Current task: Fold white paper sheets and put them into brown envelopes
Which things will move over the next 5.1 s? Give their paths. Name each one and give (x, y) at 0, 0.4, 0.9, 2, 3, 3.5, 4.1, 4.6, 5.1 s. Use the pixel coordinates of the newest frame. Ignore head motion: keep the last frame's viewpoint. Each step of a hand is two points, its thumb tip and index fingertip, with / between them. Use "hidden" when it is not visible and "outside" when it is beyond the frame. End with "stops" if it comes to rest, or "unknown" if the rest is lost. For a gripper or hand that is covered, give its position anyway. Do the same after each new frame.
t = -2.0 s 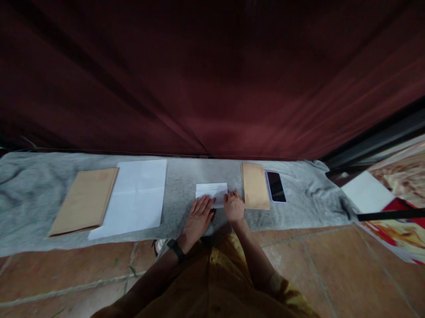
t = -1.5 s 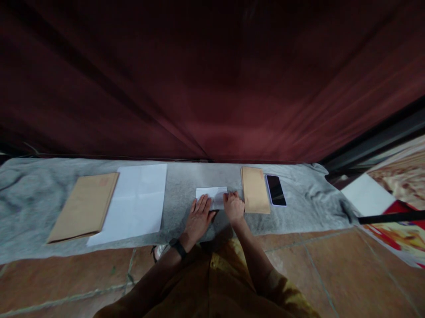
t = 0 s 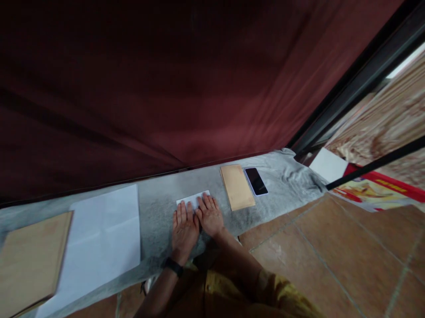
left hand: (194, 218)/(191, 205) (195, 217)/(189, 204) (196, 217)/(190, 204) (231, 203)/(231, 205) (233, 205)/(233, 204) stops
right hand: (197, 211)/(198, 199) (203, 207)/(206, 195) (245, 205)/(247, 194) (255, 206)/(252, 199) (257, 204)/(253, 198) (255, 205)/(254, 197) stops

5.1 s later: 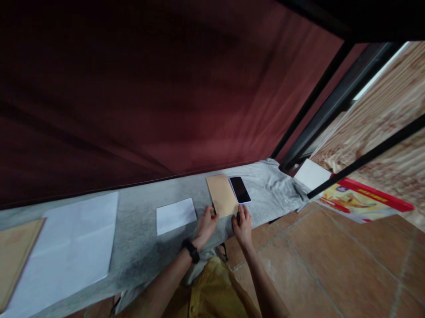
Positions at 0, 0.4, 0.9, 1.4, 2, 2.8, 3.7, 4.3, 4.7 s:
left hand: (216, 216)/(215, 212) (183, 235)/(183, 221) (175, 238)/(173, 222) (171, 227)/(169, 213) (169, 228)/(170, 214) (164, 234)/(160, 220) (169, 244)/(165, 228) (173, 244)/(166, 228) (173, 244)/(166, 228)
right hand: (237, 217)/(239, 206) (205, 232)/(202, 217) (176, 227)/(177, 214) (179, 226)/(179, 213) (172, 222)/(170, 210) (172, 226)/(181, 207) (175, 224)/(180, 208) (193, 207)/(192, 201) (191, 207)/(189, 208)

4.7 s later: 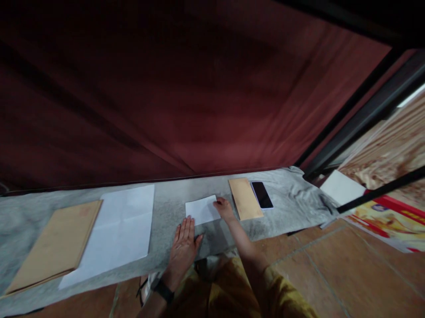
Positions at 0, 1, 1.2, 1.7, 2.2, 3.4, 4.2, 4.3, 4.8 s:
folded white paper sheet: (203, 210) (206, 222) stops
left hand: (200, 236)/(194, 221) (191, 235)/(198, 229) (196, 238)/(203, 229) (192, 238)/(202, 226) (196, 241)/(202, 226) (197, 242)/(206, 228) (197, 240)/(203, 229) stops
right hand: (215, 204)/(213, 205) (222, 226)/(212, 222) (220, 230)/(212, 224) (221, 235)/(213, 224) (201, 225)/(199, 215) (219, 227)/(221, 213) (216, 237)/(211, 226) (218, 236)/(212, 226) (224, 232)/(215, 225)

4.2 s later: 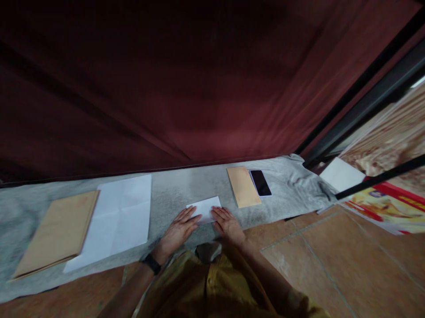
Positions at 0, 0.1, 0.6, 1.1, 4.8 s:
folded white paper sheet: (204, 211) (204, 211) (204, 212) (204, 212) (217, 203)
brown envelope with red print: (58, 231) (58, 231) (58, 231) (58, 231) (153, 211)
left hand: (196, 227)/(201, 217) (196, 227)/(201, 218) (193, 226)/(200, 217) (194, 228)/(199, 218) (181, 223)/(179, 196)
right hand: (215, 224)/(209, 214) (216, 223)/(210, 214) (222, 219)/(214, 212) (220, 220)/(212, 215) (225, 206)/(224, 210)

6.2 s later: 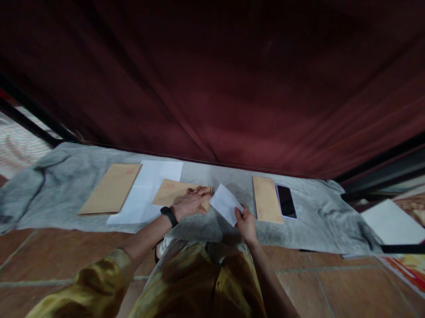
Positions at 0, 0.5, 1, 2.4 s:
brown envelope with red print: (182, 196) (180, 197) (175, 205) (177, 201)
left hand: (204, 212)/(211, 200) (205, 213)/(210, 201) (206, 213)/(205, 206) (200, 213)/(209, 212)
right hand: (236, 208)/(234, 205) (235, 208)/(230, 203) (234, 210)/(230, 205) (231, 199)/(229, 203)

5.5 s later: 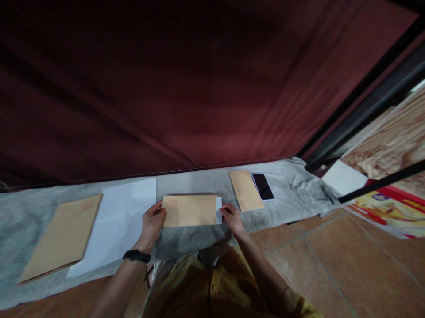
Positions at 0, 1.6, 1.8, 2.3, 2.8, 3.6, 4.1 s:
brown envelope with red print: (190, 210) (192, 210) (192, 209) (203, 195) (206, 195) (199, 201) (200, 199)
left hand: (166, 210)/(167, 203) (170, 210)/(168, 203) (169, 207)/(165, 201) (206, 218)/(202, 216) (209, 221)/(204, 217) (193, 226)/(192, 221) (196, 224)/(198, 224)

